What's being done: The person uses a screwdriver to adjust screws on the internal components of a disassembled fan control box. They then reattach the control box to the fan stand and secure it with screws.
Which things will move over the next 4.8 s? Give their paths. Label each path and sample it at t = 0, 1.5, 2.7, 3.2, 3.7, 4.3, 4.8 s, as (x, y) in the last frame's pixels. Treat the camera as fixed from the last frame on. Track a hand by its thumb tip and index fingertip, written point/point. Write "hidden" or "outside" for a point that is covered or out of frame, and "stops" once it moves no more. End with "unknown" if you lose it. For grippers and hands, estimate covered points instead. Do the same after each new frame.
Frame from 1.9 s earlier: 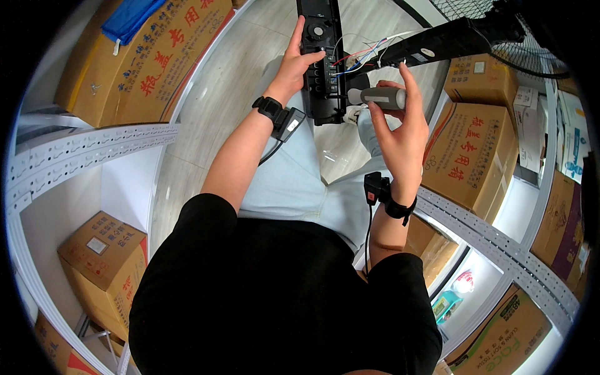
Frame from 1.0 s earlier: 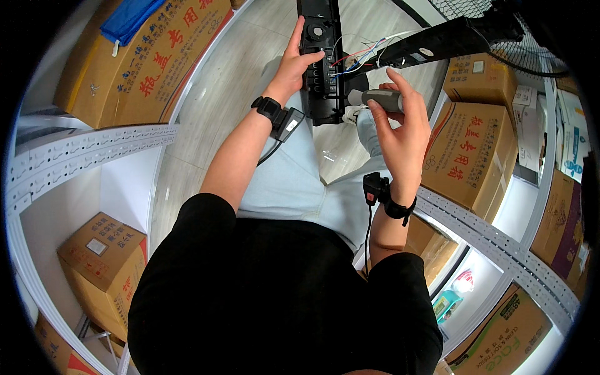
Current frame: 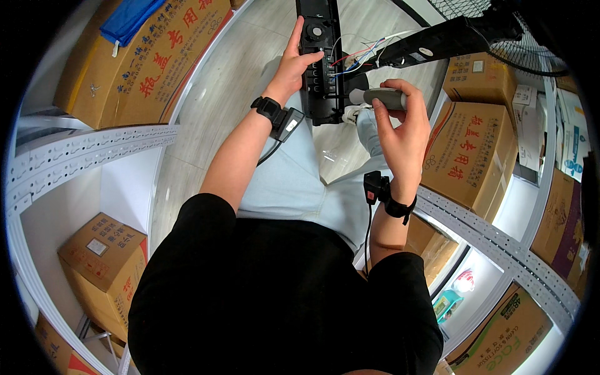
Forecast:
gray-handled screwdriver: (371, 97) (421, 106) hidden hidden (361, 73) (364, 61) (366, 69)
round white timer switch: hidden hidden hidden (347, 52) (342, 26) (329, 43) (331, 45)
left hand: (323, 56)/(303, 20) (326, 56)/(303, 19) (318, 54)/(309, 34) (319, 54)/(312, 35) (315, 50)/(314, 40) (318, 48)/(314, 40) (320, 50)/(319, 40)
right hand: (377, 102)/(391, 78) (432, 100)/(451, 88) (338, 74)/(349, 60) (345, 58)/(350, 53) (372, 56)/(358, 32) (351, 68)/(344, 46) (352, 74)/(351, 57)

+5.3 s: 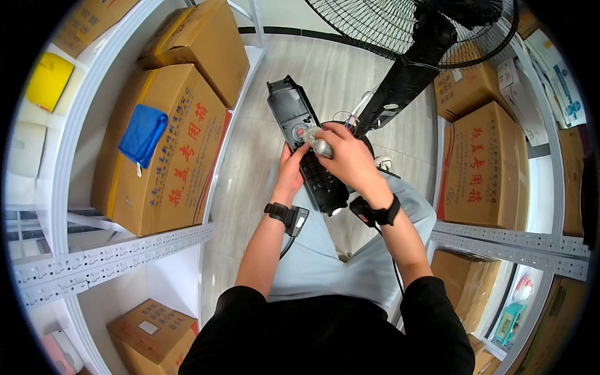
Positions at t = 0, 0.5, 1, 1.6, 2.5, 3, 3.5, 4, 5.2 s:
gray-handled screwdriver: (322, 148) (323, 138) (313, 143) (315, 141) (319, 141) (331, 141) (393, 157) (371, 150) (328, 142)
round white timer switch: (312, 136) (312, 135) (303, 133) (305, 132) (307, 134) (305, 136) (297, 135) (292, 134) (299, 135)
left hand: (306, 144)/(302, 130) (296, 140)/(303, 130) (284, 135)/(304, 126) (289, 136)/(306, 128) (289, 135)/(305, 127) (304, 139)/(296, 127) (294, 137)/(294, 129) (292, 136)/(289, 126) (299, 137)/(294, 127)
right hand: (325, 153)/(321, 135) (321, 147)/(321, 128) (305, 147)/(314, 125) (306, 146)/(317, 124) (308, 147)/(316, 125) (322, 146)/(324, 129) (402, 146)/(403, 142) (376, 152)/(384, 142) (325, 151)/(334, 135)

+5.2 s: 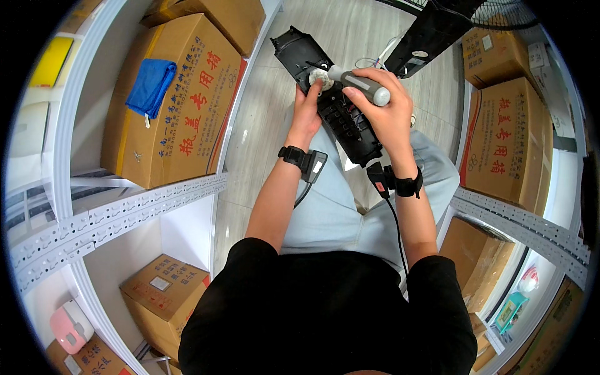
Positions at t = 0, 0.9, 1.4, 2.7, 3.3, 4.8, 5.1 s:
gray-handled screwdriver: (351, 81) (380, 95) (379, 98) (374, 107) (359, 118) (354, 103) (343, 81)
left hand: (319, 80)/(313, 71) (318, 80)/(303, 63) (312, 78)/(320, 79) (315, 79)/(321, 80) (305, 77)/(314, 78) (318, 80)/(322, 71) (319, 81)/(323, 71)
right hand: (348, 90)/(358, 74) (393, 99)/(394, 88) (392, 102)/(393, 92) (380, 118)/(387, 103) (365, 139)/(366, 124) (349, 110)/(361, 87) (337, 88)/(343, 57)

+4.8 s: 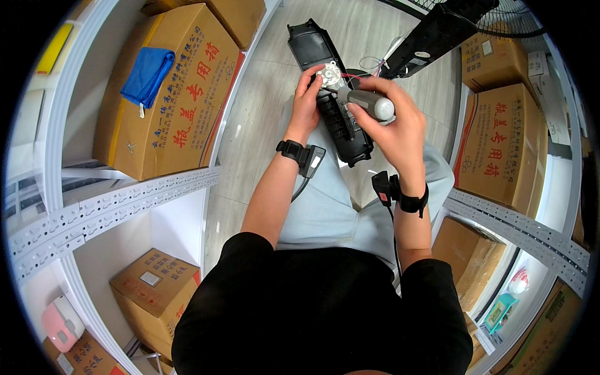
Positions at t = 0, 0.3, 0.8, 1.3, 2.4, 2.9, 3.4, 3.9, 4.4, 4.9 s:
gray-handled screwdriver: (358, 98) (349, 76) (347, 59) (346, 59) (345, 59) (349, 61) (347, 60) (350, 58) (353, 61) (355, 66)
right hand: (354, 105)/(367, 83) (343, 82)/(352, 53) (336, 64)/(340, 26) (340, 65)/(335, 29) (340, 67)/(333, 28) (335, 63)/(336, 26) (338, 67)/(337, 34) (344, 63)/(346, 31) (342, 63)/(347, 29) (344, 67)/(357, 32)

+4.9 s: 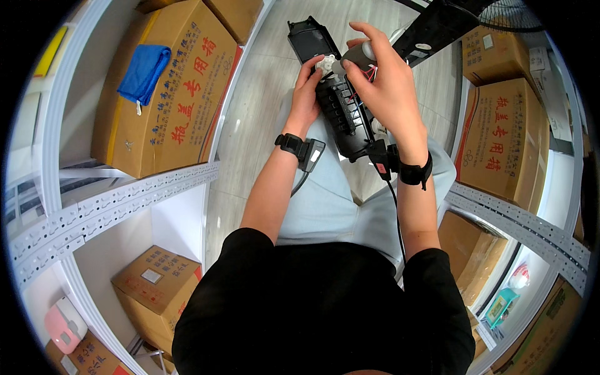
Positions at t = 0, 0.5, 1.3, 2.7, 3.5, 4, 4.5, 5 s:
gray-handled screwdriver: (353, 58) (354, 59) (353, 58) (367, 51) (382, 63) (375, 67) (368, 71) (377, 70)
left hand: (321, 70)/(324, 57) (322, 70)/(324, 57) (322, 71)/(294, 55) (325, 71)/(304, 45) (315, 66)/(319, 64) (316, 66)/(322, 65) (318, 67)/(322, 65) (317, 66)/(321, 60)
right hand: (343, 60)/(355, 24) (343, 64)/(357, 29) (342, 63)/(357, 26) (362, 52)/(384, 32) (381, 65)/(408, 45) unknown

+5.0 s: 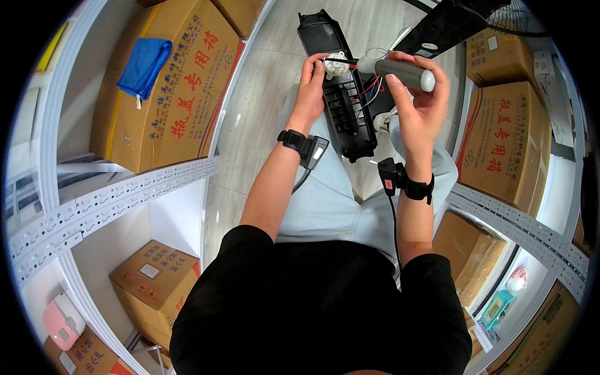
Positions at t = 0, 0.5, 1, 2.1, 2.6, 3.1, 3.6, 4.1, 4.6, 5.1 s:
gray-handled screwdriver: (384, 68) (393, 62) (389, 61) (389, 59) stops
left hand: (322, 62)/(325, 56) (335, 70)/(308, 43) (338, 71)/(323, 52) (340, 71)/(329, 55) stops
right hand: (389, 75)/(412, 56) (396, 68)/(422, 49) (391, 66)/(415, 46) (394, 58)/(413, 32) (388, 59)/(407, 33) (389, 58)/(413, 34) (385, 59)/(406, 34) (386, 57)/(409, 34) (390, 57)/(408, 31) (392, 56)/(409, 30)

